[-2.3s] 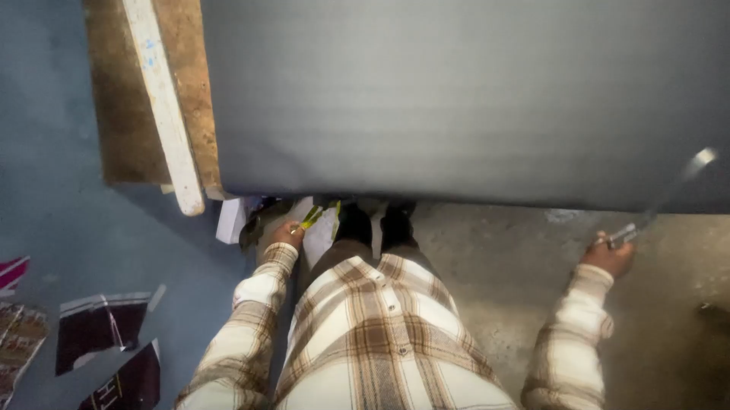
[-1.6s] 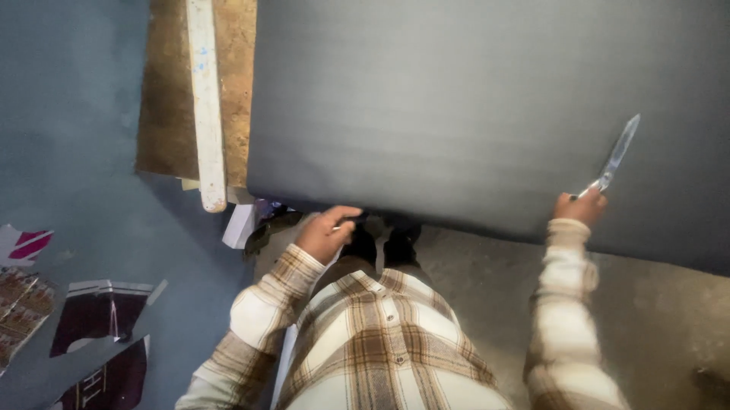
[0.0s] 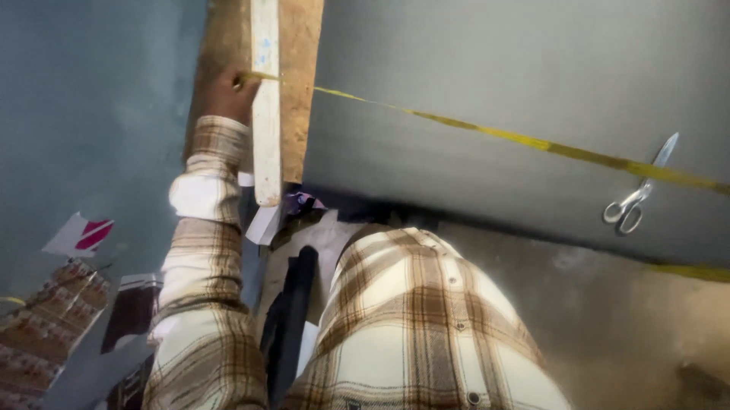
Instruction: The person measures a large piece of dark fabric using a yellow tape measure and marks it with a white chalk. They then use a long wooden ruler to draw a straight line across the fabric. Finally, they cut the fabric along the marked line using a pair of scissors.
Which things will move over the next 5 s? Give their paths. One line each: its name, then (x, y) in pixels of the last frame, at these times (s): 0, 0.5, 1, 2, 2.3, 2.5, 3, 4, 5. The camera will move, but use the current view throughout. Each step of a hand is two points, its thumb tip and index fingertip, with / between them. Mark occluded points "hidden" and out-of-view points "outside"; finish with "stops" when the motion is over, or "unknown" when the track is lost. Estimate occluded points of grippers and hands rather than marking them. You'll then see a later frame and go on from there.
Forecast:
yellow tape measure: (525, 140) (492, 172) (491, 149) (573, 120) (541, 105) (535, 110) (542, 79) outside outside
white chalk: (237, 84) (256, 100) (368, 107) (316, 107) (337, 80) (366, 83) (380, 67) outside hidden
left hand: (259, 84)/(257, 83) (272, 94)/(266, 100) (387, 107)/(388, 98) (323, 101)/(321, 99) (341, 83)/(342, 77) (369, 84)/(373, 78) (397, 72)/(395, 68) outside outside

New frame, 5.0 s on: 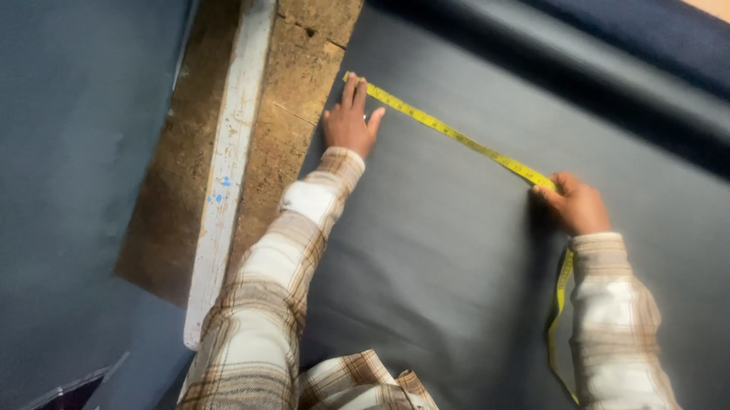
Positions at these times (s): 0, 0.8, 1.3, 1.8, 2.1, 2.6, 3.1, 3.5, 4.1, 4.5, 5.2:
yellow tape measure: (502, 161) (522, 135) (524, 127) (522, 123) (522, 122) (528, 125) (517, 127) (512, 127) (524, 134) (527, 144) (527, 148)
white chalk: hidden hidden (365, 108) (365, 103) (364, 100) (430, 127) (471, 199) (472, 162) (591, 134) (602, 147) (619, 165)
left hand: (383, 108)/(363, 81) (373, 97)/(355, 68) (378, 105)/(349, 64) (365, 103)/(349, 63) (376, 101)/(352, 65) (377, 97)/(361, 72) stops
right hand: (537, 189)/(547, 191) (608, 176)/(638, 161) (383, 115)/(381, 105) (358, 108)/(367, 107) (369, 102)/(370, 95) (442, 125)/(449, 136) (470, 187)/(478, 196) (482, 163)/(485, 166) (588, 158)/(570, 138) (563, 161)/(584, 165) (580, 175)/(595, 186)

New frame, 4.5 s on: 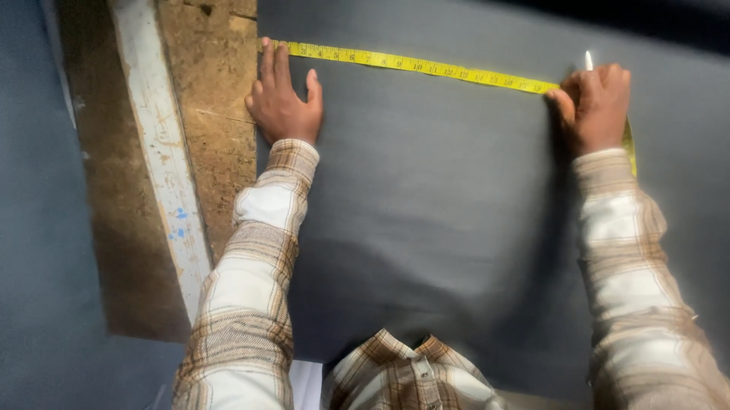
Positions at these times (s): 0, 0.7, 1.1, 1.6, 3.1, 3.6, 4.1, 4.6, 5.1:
yellow tape measure: (502, 81) (503, 83) (508, 83) (545, 81) (556, 86) (551, 87) (551, 87) (550, 86) (557, 89)
white chalk: (589, 60) (610, 71) (649, 67) (473, 15) (483, 61) (479, 62) (478, 59) (479, 58) (490, 56)
right hand: (547, 88)/(571, 86) (566, 94)/(585, 102) (612, 91)/(629, 62) (457, 14)/(454, 31) (476, 59)/(480, 63) (471, 55)/(478, 65) (472, 52)/(476, 61) (474, 52)/(477, 60) (484, 48)/(488, 56)

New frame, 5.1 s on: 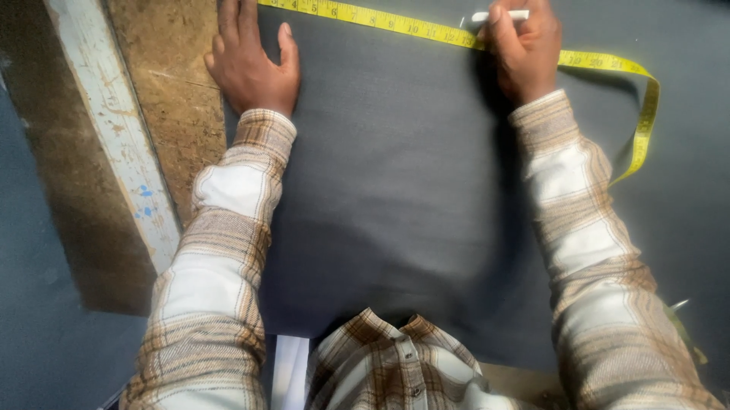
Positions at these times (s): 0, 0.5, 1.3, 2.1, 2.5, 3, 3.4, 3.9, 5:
yellow tape measure: (576, 60) (592, 59) (585, 59) (585, 59) (588, 59) (588, 58) (587, 55) (514, 54) (579, 294)
white chalk: (502, 16) (520, 21) (508, 28) (510, 29) (509, 29) (510, 24) (508, 27) (546, 45) (504, 350)
long white wooden ruler: (122, 137) (122, 137) (122, 137) (122, 137) (122, 137) (122, 137) (122, 137) (122, 137) (137, 159)
left hand: (284, 25)/outside (284, 23)/outside (282, 25)/outside (283, 24)/outside (283, 24)/outside (282, 25)/outside (283, 24)/outside (294, 33)/(275, 3) (218, 257)/(164, 247)
right hand: (495, 5)/(499, 15) (509, 24)/(510, 18) (504, 31)/(500, 28) (504, 31)/(498, 29) (503, 30)/(500, 29) (505, 27)/(500, 24) (503, 29)/(503, 31) (548, 73)/(543, 52) (499, 352)/(496, 347)

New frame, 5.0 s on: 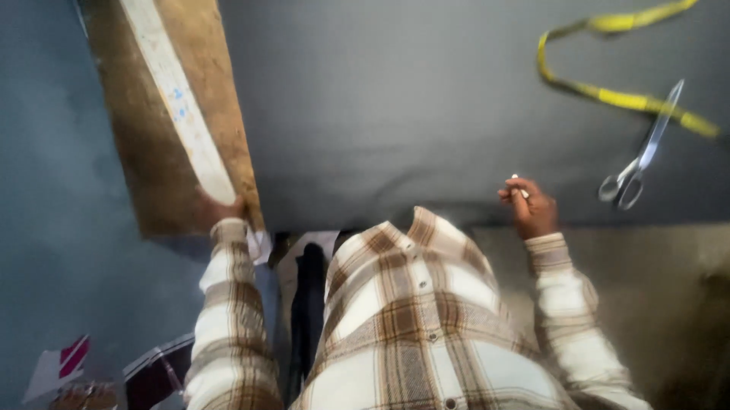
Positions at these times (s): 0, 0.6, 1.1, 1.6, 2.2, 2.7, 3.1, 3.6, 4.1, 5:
white chalk: (519, 187) (448, 301) (427, 310) hidden hidden hidden (491, 220) (505, 166) (495, 173) (479, 126)
long white wooden ruler: (176, 97) (235, 138) (340, 133) (359, 105) (358, 138) (361, 137) (373, 114) stops
large dark grey fabric: (468, 108) (468, 108) (468, 108) (468, 108) (468, 108) (468, 108) (448, 146) (437, 163) (435, 165) (436, 144)
left hand: (245, 197)/(201, 186) (293, 230)/(250, 213) (373, 235)/(338, 210) (386, 188)/(351, 160) (389, 190)/(363, 166) (389, 190)/(362, 169) (338, 157)/(312, 135) (332, 144)/(306, 121) (332, 138)/(306, 118) (336, 81)/(316, 59)
right hand: (516, 192)/(509, 187) (439, 300)/(440, 296) (419, 308)/(415, 302) (395, 284)/(390, 280) (381, 251)/(375, 253) (391, 252)/(386, 254) (479, 226)/(481, 214) (476, 180)/(495, 162) (470, 186)/(487, 170) (454, 144)/(468, 124)

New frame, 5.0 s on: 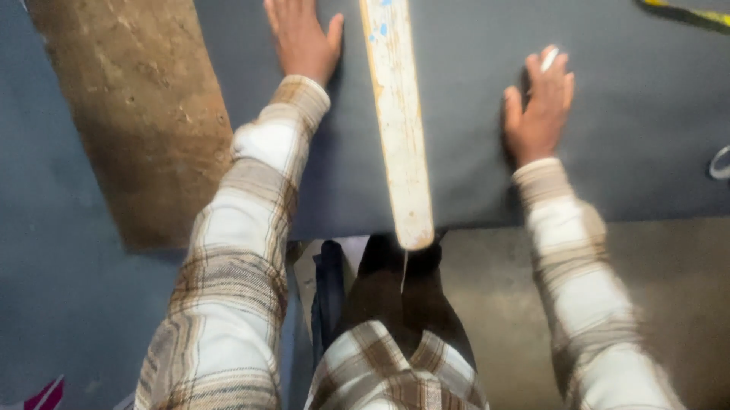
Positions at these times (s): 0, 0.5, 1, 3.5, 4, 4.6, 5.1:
white chalk: (550, 58) hidden hidden outside outside (514, 111) hidden
long white wooden ruler: (394, 85) (394, 85) (394, 85) (394, 85) (394, 85) (394, 85) (395, 154)
large dark grey fabric: (468, 108) (469, 73) (473, 58) (508, 98) (482, 102) (469, 157) (469, 157)
left hand: (341, 16)/outside outside outside unknown
right hand: (511, 91)/(533, 58) outside outside outside outside (502, 131)/(498, 114) (427, 276)/(417, 278)

